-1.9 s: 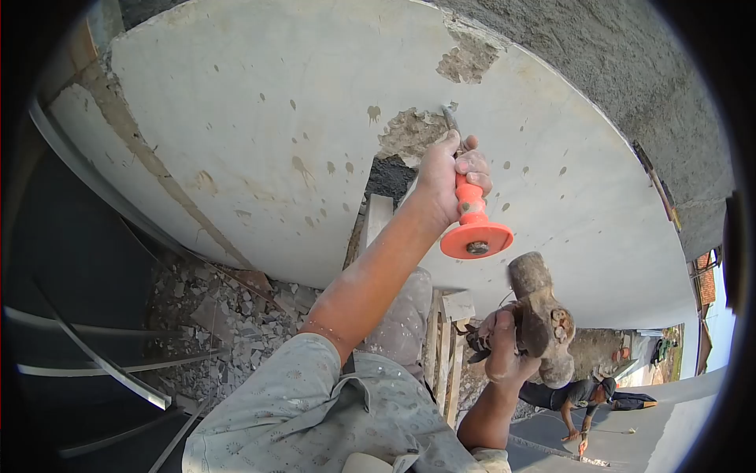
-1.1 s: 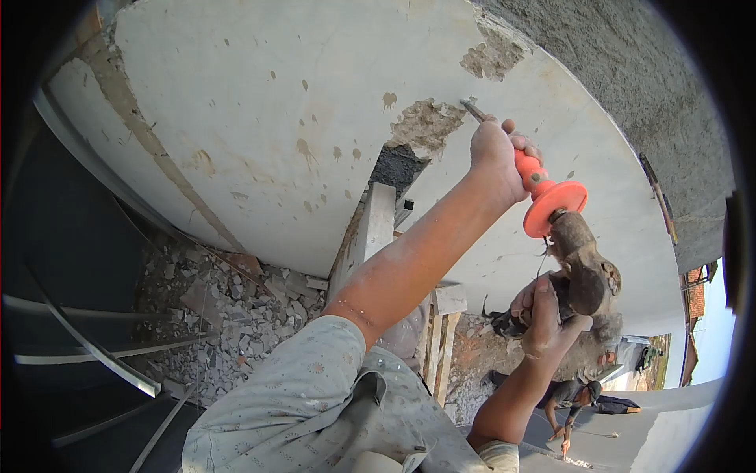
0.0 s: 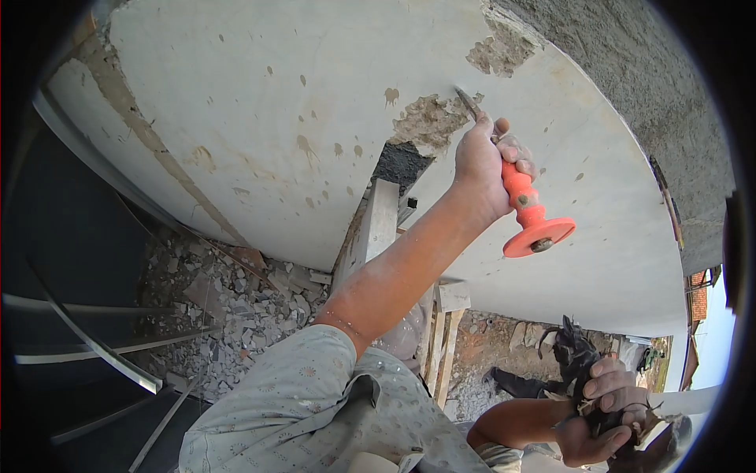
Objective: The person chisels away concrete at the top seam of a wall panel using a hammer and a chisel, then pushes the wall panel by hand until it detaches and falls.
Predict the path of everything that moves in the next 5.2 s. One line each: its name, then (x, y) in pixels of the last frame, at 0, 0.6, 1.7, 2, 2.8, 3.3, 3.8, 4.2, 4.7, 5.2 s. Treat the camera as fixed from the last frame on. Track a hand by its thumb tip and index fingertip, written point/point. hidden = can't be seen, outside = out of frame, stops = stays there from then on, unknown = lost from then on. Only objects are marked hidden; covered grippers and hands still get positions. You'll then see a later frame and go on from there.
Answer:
chisel with orange hand guard: (519, 187) (532, 158) (545, 127) (548, 129) (542, 129) (404, 236) (412, 292) (422, 318) (446, 256) (508, 191)
ball-peen hammer with black wrapped handle: (608, 408) (593, 352) (669, 332) (659, 287) (680, 348) (485, 287) (466, 321) (468, 330) (460, 363) (499, 370)
left hand: (482, 116)/(503, 126) (488, 105)/(499, 106) (491, 97)/(509, 99) (504, 106)/(508, 98) (489, 101)/(505, 103) (377, 191)/(390, 200) (407, 264)/(416, 274) (417, 321)/(423, 300) (456, 267)/(466, 243) (510, 205)/(527, 184)
right hand: (615, 436)/(617, 415) (575, 326)/(575, 322) (666, 316)/(652, 305) (645, 265)/(635, 265) (704, 356)/(695, 341) (469, 290)/(472, 286) (434, 325)/(449, 311) (439, 337)/(458, 322) (432, 381)/(440, 361) (467, 370)/(485, 357)

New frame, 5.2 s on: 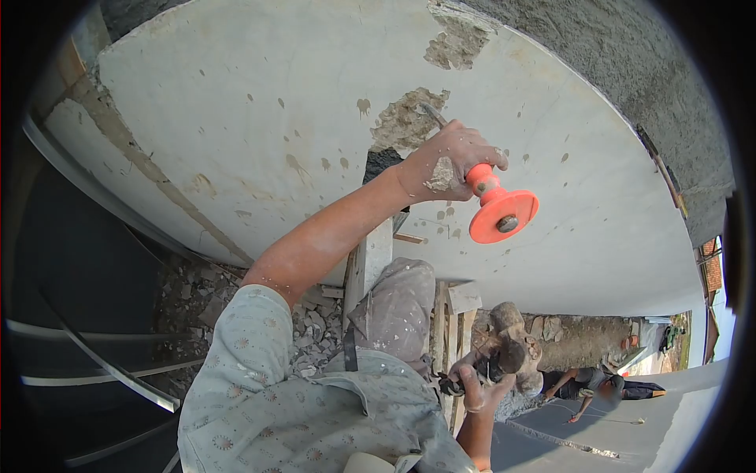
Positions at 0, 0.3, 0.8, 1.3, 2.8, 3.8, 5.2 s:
chisel with orange hand guard: (481, 180) (491, 175) (505, 161) (505, 147) (500, 148) (496, 165) (509, 152)
ball-peen hammer with black wrapped handle: (496, 362) (587, 410) (622, 385) (639, 375) (563, 271) (621, 385) (611, 333)
left hand: (485, 194)/(498, 170) (487, 188)/(500, 166) (497, 173)/(509, 155) (515, 164)/(513, 143) (513, 162)/(507, 141) (507, 177)/(509, 149) (526, 163)/(525, 140)
right hand: (462, 364)/(481, 350) (566, 410)/(597, 384) (632, 357)/(613, 354) (646, 339)/(634, 337) (523, 270)/(539, 258) (597, 356)/(614, 350) (576, 312)/(582, 306)

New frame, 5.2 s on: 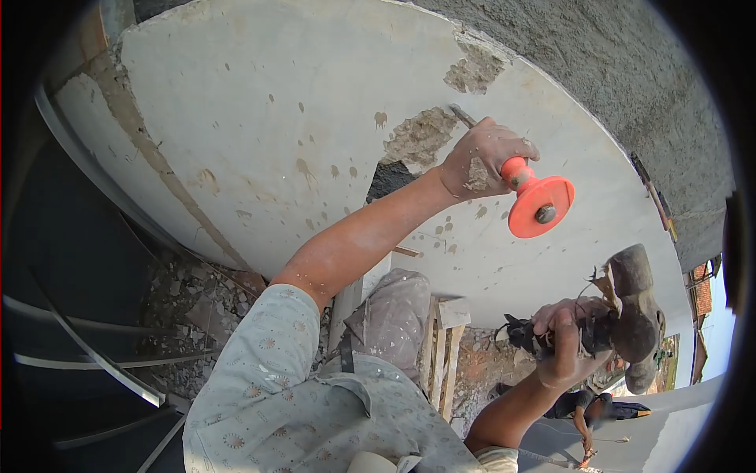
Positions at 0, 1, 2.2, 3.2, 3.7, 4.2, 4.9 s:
chisel with orange hand guard: (515, 173) (525, 176) (521, 181) (509, 140) (518, 143) (463, 125) (349, 258)
ball-peen hammer with black wrapped handle: (602, 331) (579, 359) (595, 338) (598, 295) (628, 299) (574, 274) (412, 332)
left hand: (530, 184)/(530, 164) (536, 188)/(541, 164) (531, 192)/(535, 167) (523, 154)/(524, 130) (533, 151)/(525, 132) (471, 126)/(463, 116) (363, 269)/(356, 269)
right hand: (571, 313)/(576, 308) (548, 316)/(562, 320) (568, 326)/(579, 309) (565, 294)/(587, 273) (592, 287)/(607, 280) (542, 277)/(549, 269) (405, 349)/(415, 333)

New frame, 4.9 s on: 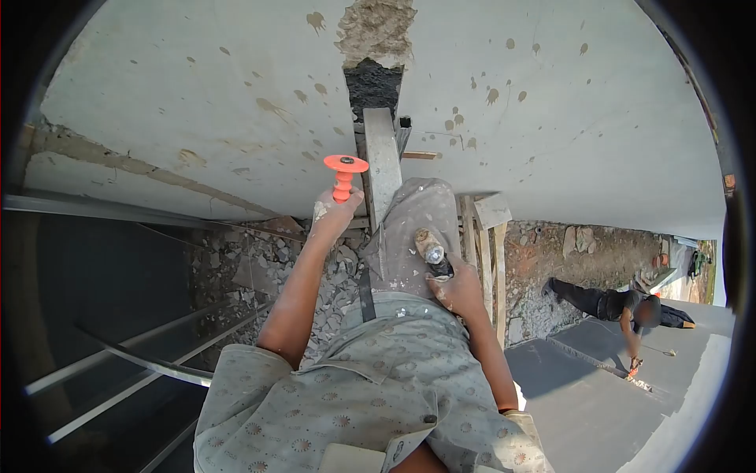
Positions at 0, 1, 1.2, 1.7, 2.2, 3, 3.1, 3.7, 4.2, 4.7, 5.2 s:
chisel with orange hand guard: (343, 186) (374, 119) (378, 135) (362, 212) (364, 151) (351, 203) (360, 172) (370, 220) (336, 224) (342, 198) (386, 204)
left hand: (361, 194)/(355, 195) (380, 127)/(369, 127) (382, 142)/(371, 137) (364, 220)/(357, 206) (364, 158)/(357, 155) (357, 208)/(352, 201) (362, 180)/(355, 170) (372, 229)/(364, 210) (349, 230)/(344, 231) (360, 207)/(353, 212) (393, 211)/(392, 198)

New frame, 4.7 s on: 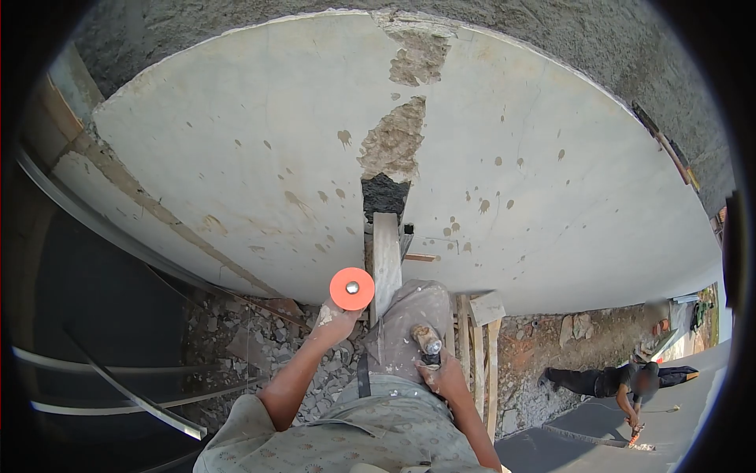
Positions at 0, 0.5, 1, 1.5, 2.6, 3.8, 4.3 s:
chisel with orange hand guard: (351, 292) (387, 300) (391, 327) (377, 325) (334, 200) (317, 173) (310, 157)
ball-peen hammer with black wrapped handle: (430, 349) (430, 346) (432, 347) (431, 351) (421, 373) (275, 394) (223, 393)
left hand: (365, 301)/(359, 304) (392, 307)/(393, 296) (403, 337)/(400, 316) (397, 322)/(391, 314) (364, 179)/(350, 166) (352, 157)/(345, 147) (346, 148)/(340, 137)
right hand: (419, 365)/(434, 350) (419, 366)/(433, 349) (418, 365)/(431, 355) (422, 377)/(437, 351) (428, 390)/(429, 355) (343, 396)/(334, 390) (302, 399)/(292, 383)

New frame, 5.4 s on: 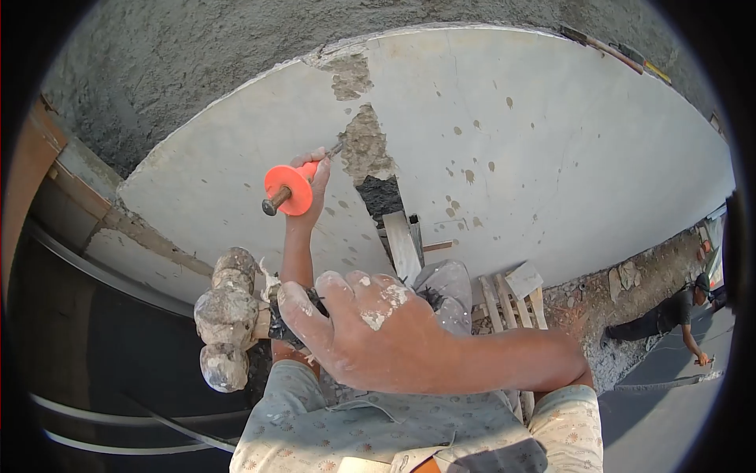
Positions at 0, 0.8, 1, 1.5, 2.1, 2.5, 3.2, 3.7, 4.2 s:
chisel with orange hand guard: (304, 175) (301, 176) (299, 173) (296, 166) (288, 162) (292, 163) (280, 165) (291, 165) (300, 166)
ball-peen hammer with black wrapped handle: (269, 317) (295, 262) (257, 319) (224, 342) (198, 407) (187, 400) (310, 218) (307, 338) (250, 320)
left hand: (325, 164)/(318, 157) (319, 160)/(315, 156) (318, 157)/(314, 152) (318, 151)/(312, 144) (312, 149)/(308, 142) (315, 148)/(312, 144) (303, 149)/(301, 146) (310, 146)/(306, 140) (318, 147)/(313, 140)
right hand: (320, 324)/(302, 294) (342, 276)/(327, 253) (308, 312)/(283, 294) (280, 329)/(266, 314) (248, 368)/(222, 352) (241, 384)/(233, 370) (344, 258)/(350, 213) (350, 339)/(331, 308) (303, 315)/(284, 299)

